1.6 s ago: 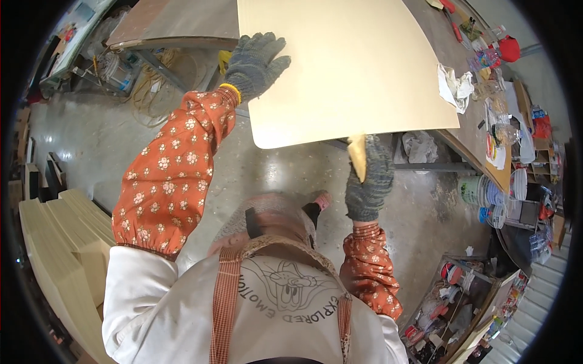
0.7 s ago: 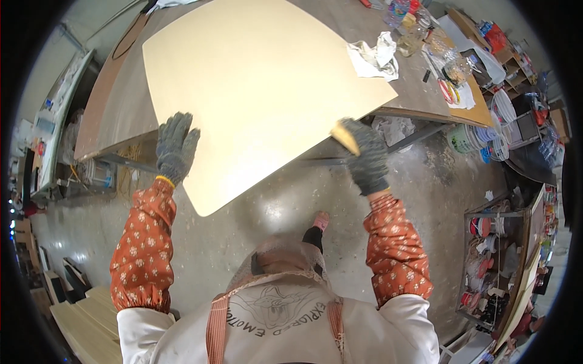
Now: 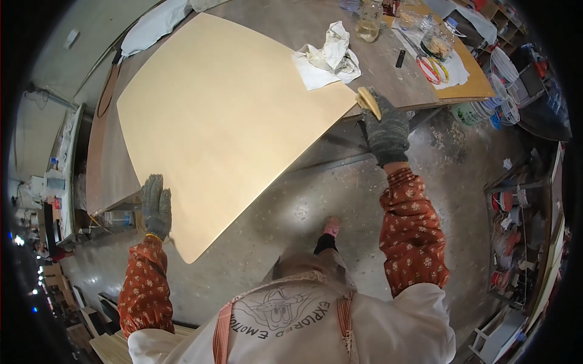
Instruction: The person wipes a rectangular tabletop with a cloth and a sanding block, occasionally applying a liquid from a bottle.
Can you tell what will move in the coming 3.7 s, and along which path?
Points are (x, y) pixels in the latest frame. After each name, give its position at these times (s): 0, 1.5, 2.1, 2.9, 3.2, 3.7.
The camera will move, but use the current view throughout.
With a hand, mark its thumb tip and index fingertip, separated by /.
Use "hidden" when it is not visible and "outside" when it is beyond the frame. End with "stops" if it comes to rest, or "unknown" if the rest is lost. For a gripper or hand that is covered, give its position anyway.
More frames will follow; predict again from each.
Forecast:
yellow sanding block: (368, 102) (236, 229) (213, 253) (214, 266) (184, 244) (168, 215)
left hand: (165, 193)/(161, 178) (184, 177)/(182, 164) (216, 246)/(206, 229) (225, 251)/(225, 249) (222, 256)/(225, 250) (207, 273)/(209, 268)
right hand: (366, 112)/(372, 99) (250, 232)/(241, 215) (227, 255)/(221, 235) (241, 265)/(213, 249) (212, 242)/(185, 227) (190, 210)/(167, 199)

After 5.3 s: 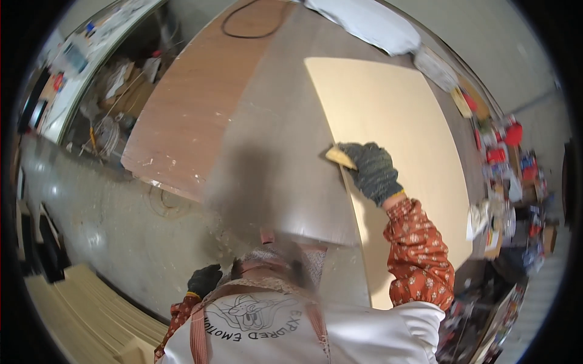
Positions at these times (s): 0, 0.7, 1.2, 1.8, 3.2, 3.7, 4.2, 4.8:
yellow sanding block: (340, 157) (378, 333) (461, 270) (494, 216) stops
small white wiping cloth: (478, 219) (478, 219) (478, 219) (476, 228) (387, 302) (450, 269) (449, 275) (440, 276)
left hand: (219, 273)/(217, 267) (265, 270)/(269, 262) (323, 268)/(322, 251) (362, 297)/(352, 286) (348, 297)/(334, 279) (361, 288)/(356, 275) (356, 297)/(383, 290) (380, 295)/(378, 286)
right hand: (351, 163)/(343, 148) (379, 346)/(393, 335) (465, 277)/(468, 274) (483, 218)/(485, 214) (390, 315)/(400, 309) (445, 265)/(455, 260) (442, 269)/(454, 266) (438, 270)/(450, 267)

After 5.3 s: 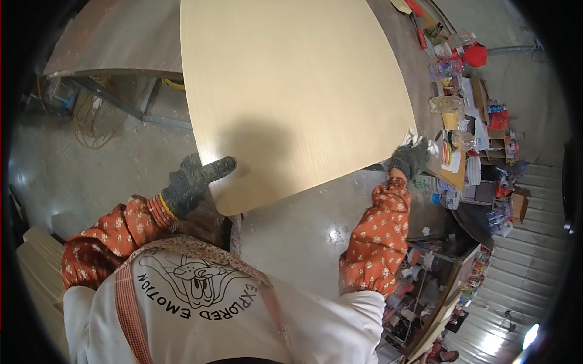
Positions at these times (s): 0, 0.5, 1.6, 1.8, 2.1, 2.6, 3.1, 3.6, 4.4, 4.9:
small white wiping cloth: (414, 146) (197, 187) (372, 224) (361, 169) (208, 148) (130, 87) (174, 13) outside (275, 100) (432, 240)
left hand: (231, 164)/(239, 159) (242, 170)/(249, 161) (262, 169)/(267, 170) (258, 168)/(262, 166) (254, 177)/(263, 169) (174, 180)/(182, 173) (136, 194)/(136, 189) (112, 173)/(116, 175) (137, 175)/(141, 170) (209, 178)/(215, 168)
right hand: (410, 144)/(423, 139) (256, 194)/(280, 173) (411, 215)/(431, 215) (401, 166)/(425, 159) (276, 164)/(297, 138) (206, 102)/(199, 68) (202, 22)/(195, 2) outside (282, 116)/(306, 101) (407, 220)/(412, 220)

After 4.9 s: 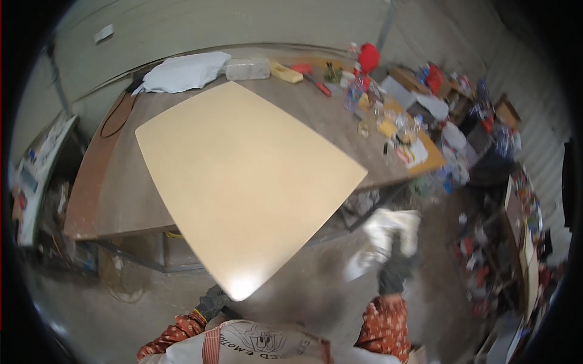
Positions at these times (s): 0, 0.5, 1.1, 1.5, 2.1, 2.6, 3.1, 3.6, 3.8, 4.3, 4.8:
light wood tabletop panel: (244, 168) (239, 171) (147, 230) (63, 181) (193, 212) (203, 218) (227, 195) (235, 192) (252, 196) (266, 193) (265, 183)
small white wiping cloth: (387, 237) (335, 113) stops
left hand: (233, 294)/(236, 285) (245, 275)/(241, 265) (87, 360)/(77, 346) unknown
right hand: (391, 235)/(400, 232) (346, 171)/(358, 151) (259, 288)/(266, 256) (194, 272)/(184, 204) (247, 257)/(228, 255) (268, 259)/(244, 258) (342, 260)/(341, 246) (354, 249)/(350, 245) (358, 229)/(354, 226) (360, 235)/(353, 231) (368, 253)/(363, 251)

